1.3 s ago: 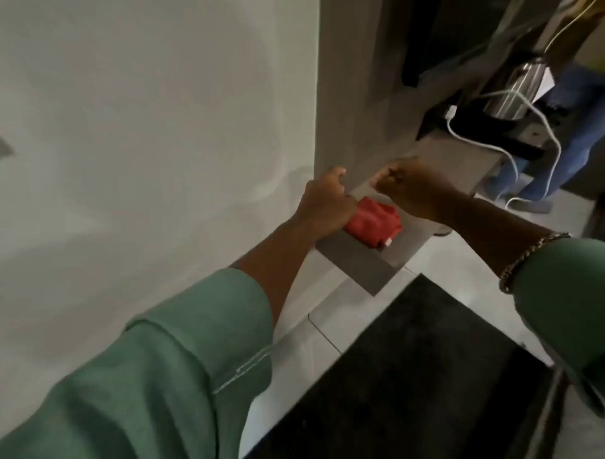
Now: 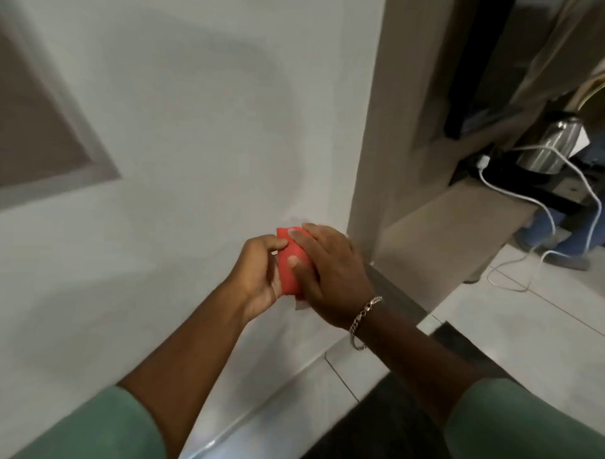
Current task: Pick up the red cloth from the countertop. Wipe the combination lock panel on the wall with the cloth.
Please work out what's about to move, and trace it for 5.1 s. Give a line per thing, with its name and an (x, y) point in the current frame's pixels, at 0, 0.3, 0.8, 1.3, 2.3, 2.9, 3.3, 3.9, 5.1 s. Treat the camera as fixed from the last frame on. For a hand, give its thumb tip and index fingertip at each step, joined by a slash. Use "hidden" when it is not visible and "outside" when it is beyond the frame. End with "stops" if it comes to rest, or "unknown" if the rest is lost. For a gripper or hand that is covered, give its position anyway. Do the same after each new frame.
red cloth: (296, 262) (77, 234) hidden hidden hidden hidden hidden outside hidden
left hand: (281, 243)/(302, 240) (42, 216)/(114, 202) unknown
right hand: (281, 261)/(286, 226) (43, 282)/(40, 170) unknown

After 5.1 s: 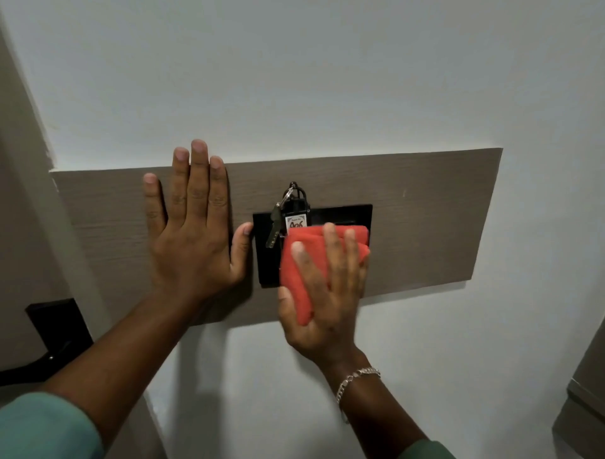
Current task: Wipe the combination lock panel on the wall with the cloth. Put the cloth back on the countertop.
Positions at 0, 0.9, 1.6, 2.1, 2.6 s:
red cloth: (320, 266) (342, 255) (562, 414) outside outside
left hand: (245, 214)/(208, 154) (264, 278)/(243, 228) (532, 376)/(535, 383) outside outside/(599, 382)
right hand: (280, 281)/(296, 238) (324, 273)/(334, 220) (562, 399)/(532, 389) outside outside

